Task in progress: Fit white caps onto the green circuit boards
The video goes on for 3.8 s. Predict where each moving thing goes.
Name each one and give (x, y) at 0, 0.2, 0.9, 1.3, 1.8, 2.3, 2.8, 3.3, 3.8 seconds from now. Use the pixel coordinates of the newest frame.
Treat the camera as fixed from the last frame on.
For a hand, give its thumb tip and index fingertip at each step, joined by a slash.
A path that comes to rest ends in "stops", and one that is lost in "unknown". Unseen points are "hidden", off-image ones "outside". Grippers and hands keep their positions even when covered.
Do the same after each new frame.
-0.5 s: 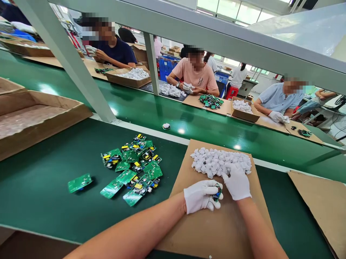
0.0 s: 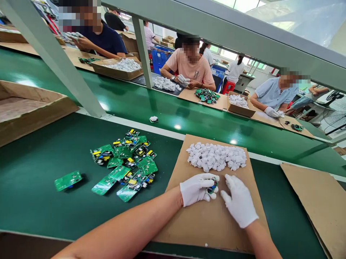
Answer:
green circuit board: (212, 186) (210, 185) (210, 182) (210, 181) (211, 178) (211, 182) (210, 182) (214, 180) (215, 182)
white plastic cap: hidden hidden hidden (226, 178) (216, 181) (216, 181) hidden hidden hidden
left hand: (215, 182)/(218, 180) (213, 181)/(217, 178) (214, 176)/(214, 174) (212, 173)/(214, 173) (217, 182)/(217, 173) (214, 187)/(218, 175) (221, 188)/(221, 183) (219, 184)/(223, 183) (219, 186)/(220, 192)
right hand: (224, 192)/(223, 179) (218, 201)/(219, 181) (222, 195)/(221, 179) (228, 181)/(229, 176) (221, 187)/(220, 181) (219, 187)/(217, 180) (215, 188)/(212, 180) (214, 190)/(215, 181) (214, 187)/(214, 174)

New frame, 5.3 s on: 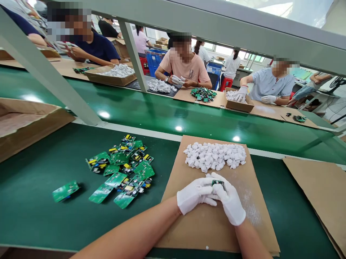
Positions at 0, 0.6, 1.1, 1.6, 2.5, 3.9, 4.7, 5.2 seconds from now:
green circuit board: (217, 183) (216, 182) (219, 182) (219, 179) (221, 180) (218, 181) (202, 133) (193, 128)
left hand: (218, 190)/(224, 184) (220, 186)/(221, 188) (219, 185)/(220, 188) (217, 184)/(220, 186) (219, 191)/(221, 186) (218, 185)/(220, 189) (204, 137)/(201, 133) (193, 132)/(191, 127)
right hand: (217, 184)/(214, 172) (218, 183)/(211, 173) (214, 186)/(210, 174) (217, 182)/(211, 174) (220, 181)/(212, 173) (214, 185)/(211, 173) (212, 186)/(208, 173) (216, 183)/(210, 181)

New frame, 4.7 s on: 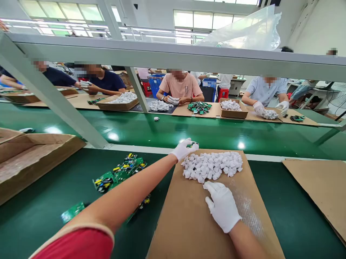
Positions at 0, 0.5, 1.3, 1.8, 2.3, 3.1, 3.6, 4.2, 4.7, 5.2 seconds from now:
green circuit board: (191, 145) (185, 140) (138, 144) stops
green circuit board: hidden hidden hidden (200, 194) (207, 198) (205, 191) (205, 190) (203, 186) (204, 189) (204, 192)
white plastic cap: hidden hidden hidden hidden (217, 174) hidden hidden (215, 190) (212, 191) (209, 192)
left hand: (199, 148)/(197, 144) (190, 144)/(188, 139) (154, 193)/(157, 183) (198, 180)/(205, 187) (204, 193)/(209, 195) (200, 184)/(206, 185) (201, 186)/(207, 182) (204, 188)/(209, 183) (207, 191)/(211, 182) (207, 193)/(212, 185)
right hand: (210, 197)/(205, 184) (214, 193)/(208, 191) (210, 194)/(210, 189) (217, 187)/(218, 176) (217, 173)/(214, 168) (209, 224)/(207, 198) (218, 212)/(216, 190) (220, 196)/(221, 188) (217, 196)/(219, 191) (212, 196)/(210, 190)

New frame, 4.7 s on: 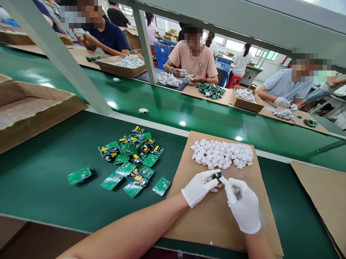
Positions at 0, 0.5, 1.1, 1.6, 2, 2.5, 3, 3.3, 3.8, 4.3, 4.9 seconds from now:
green circuit board: (216, 177) (215, 180) (215, 181) (217, 179) (220, 181) (221, 185) (221, 186) (220, 187) (222, 187) stops
left hand: (222, 181)/(223, 172) (222, 182)/(223, 174) (226, 188)/(225, 184) (224, 184)/(226, 186) (223, 182)/(228, 184) (224, 186)/(228, 185) (221, 186)/(226, 181) (219, 187)/(222, 183) (221, 189)/(226, 184) (225, 190)/(227, 186) (223, 185)/(227, 187)
right hand: (229, 186)/(230, 182) (223, 185)/(221, 179) (218, 187)/(216, 183) (219, 190)/(217, 181) (218, 187)/(220, 172) (221, 184)/(218, 174) (226, 182)/(221, 171) (220, 187)/(218, 173) (219, 189)/(220, 171) (224, 183)/(217, 174) (219, 185)/(217, 172)

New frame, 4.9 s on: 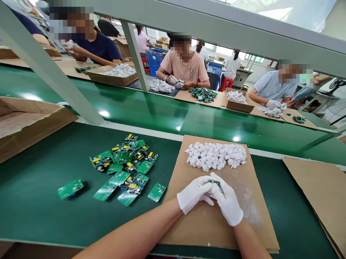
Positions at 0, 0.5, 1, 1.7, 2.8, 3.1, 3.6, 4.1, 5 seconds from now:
green circuit board: (215, 185) (212, 183) (216, 183) (215, 183) (213, 180) (214, 180) (214, 180) (213, 182) (228, 191)
left hand: (217, 185)/(221, 187) (218, 188)/(220, 191) (213, 179)/(221, 183) (219, 196)/(221, 188) (217, 184)/(220, 188) (216, 184)/(219, 185) (215, 183)/(219, 184) (217, 185)/(220, 182) (221, 186)/(222, 189)
right hand: (214, 185)/(211, 173) (215, 183)/(210, 174) (221, 181)/(213, 172) (214, 184)/(212, 174) (214, 186)/(211, 173) (215, 184)/(211, 173) (213, 186)/(213, 171) (217, 183)/(212, 172) (213, 187)/(212, 171)

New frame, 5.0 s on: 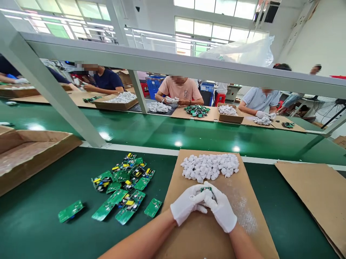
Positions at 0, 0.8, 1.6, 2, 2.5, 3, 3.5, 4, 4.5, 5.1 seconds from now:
green circuit board: (207, 191) (181, 143) (159, 144) stops
green circuit board: (153, 208) (153, 208) (160, 204) (197, 182) (200, 187) (202, 188) (201, 187) (201, 188) (198, 182) (201, 187)
left hand: (211, 193)/(213, 197) (186, 139)/(184, 136) (158, 218)/(168, 198) (196, 177)/(206, 190) (203, 188)/(206, 187) (205, 188)/(208, 188) (204, 187)/(206, 189) (204, 188)/(207, 189) (201, 182)/(203, 183) (202, 184)/(208, 185)
right hand: (205, 196)/(205, 181) (207, 195)/(204, 182) (206, 195)/(203, 187) (208, 195)/(201, 187) (218, 179)/(216, 171) (214, 181)/(215, 177) (218, 185)/(217, 181) (209, 219)/(207, 196) (212, 213)/(213, 190) (214, 205)/(213, 187)

